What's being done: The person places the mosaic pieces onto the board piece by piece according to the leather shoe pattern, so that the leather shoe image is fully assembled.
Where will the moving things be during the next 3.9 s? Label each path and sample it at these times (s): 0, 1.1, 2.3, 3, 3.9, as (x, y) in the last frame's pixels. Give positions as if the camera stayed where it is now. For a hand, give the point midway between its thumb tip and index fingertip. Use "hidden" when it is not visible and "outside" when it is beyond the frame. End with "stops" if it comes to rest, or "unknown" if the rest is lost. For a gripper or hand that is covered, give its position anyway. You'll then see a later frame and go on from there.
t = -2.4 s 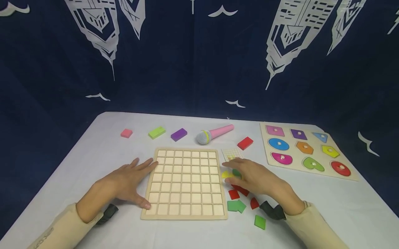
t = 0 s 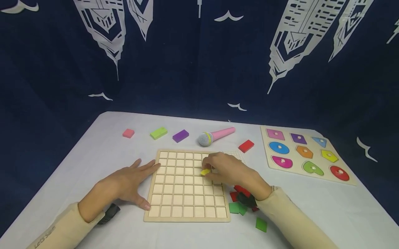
yellow quarter-circle tile: (205, 172) (175, 171) (168, 180) stops
right hand: (210, 174) (182, 172) (175, 182) (207, 181) (237, 183)

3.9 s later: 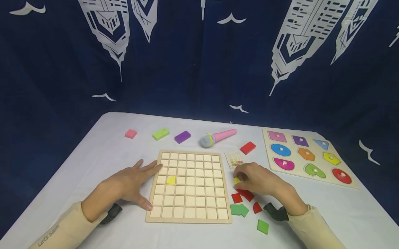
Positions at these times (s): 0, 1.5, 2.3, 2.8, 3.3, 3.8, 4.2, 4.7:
yellow quarter-circle tile: (237, 181) (226, 178) (194, 177) (191, 178) stops
right hand: (239, 184) (229, 180) (197, 174) (194, 176) (194, 179) (196, 181) (197, 183) (235, 181)

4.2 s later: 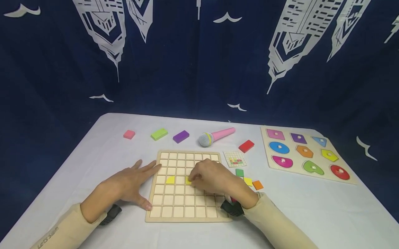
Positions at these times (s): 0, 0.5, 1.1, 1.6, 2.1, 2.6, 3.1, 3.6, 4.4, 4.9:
yellow square tile: (248, 181) (248, 181) (247, 181) (247, 181) (241, 179) (211, 184) (183, 190) (178, 191) stops
right hand: (196, 182) (234, 180) (250, 183) (251, 183) (246, 183) (216, 187) (190, 193) (186, 194) (188, 193) (215, 190)

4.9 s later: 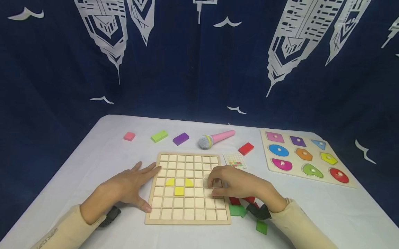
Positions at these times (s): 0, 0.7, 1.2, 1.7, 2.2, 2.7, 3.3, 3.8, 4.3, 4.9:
orange square tile: (257, 188) (257, 188) (257, 188) (256, 186) (248, 186) (218, 186) (176, 194) (167, 194) stops
right hand: (214, 192) (251, 187) (259, 189) (258, 189) (248, 190) (220, 190) (180, 197) (172, 196) (174, 198) (214, 187)

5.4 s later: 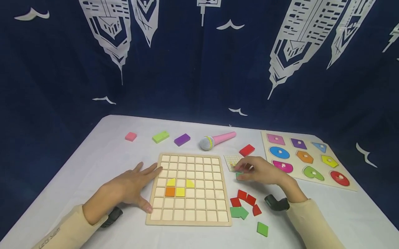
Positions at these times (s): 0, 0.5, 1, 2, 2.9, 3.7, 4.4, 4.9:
green square tile: (239, 175) (239, 175) (240, 177) (201, 191) (168, 203) stops
right hand: (241, 175) (245, 179) (244, 179) (206, 193) (175, 206) (198, 206) (235, 195) (243, 196)

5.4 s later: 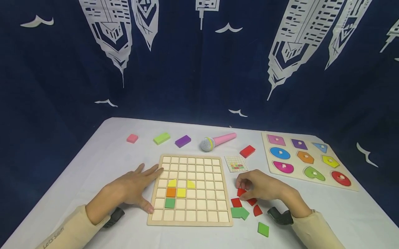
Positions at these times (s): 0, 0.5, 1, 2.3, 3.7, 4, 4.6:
red square tile: (241, 192) (233, 187) (203, 194) (180, 203) stops
right hand: (243, 195) (234, 191) (205, 196) (187, 209) (238, 199) stops

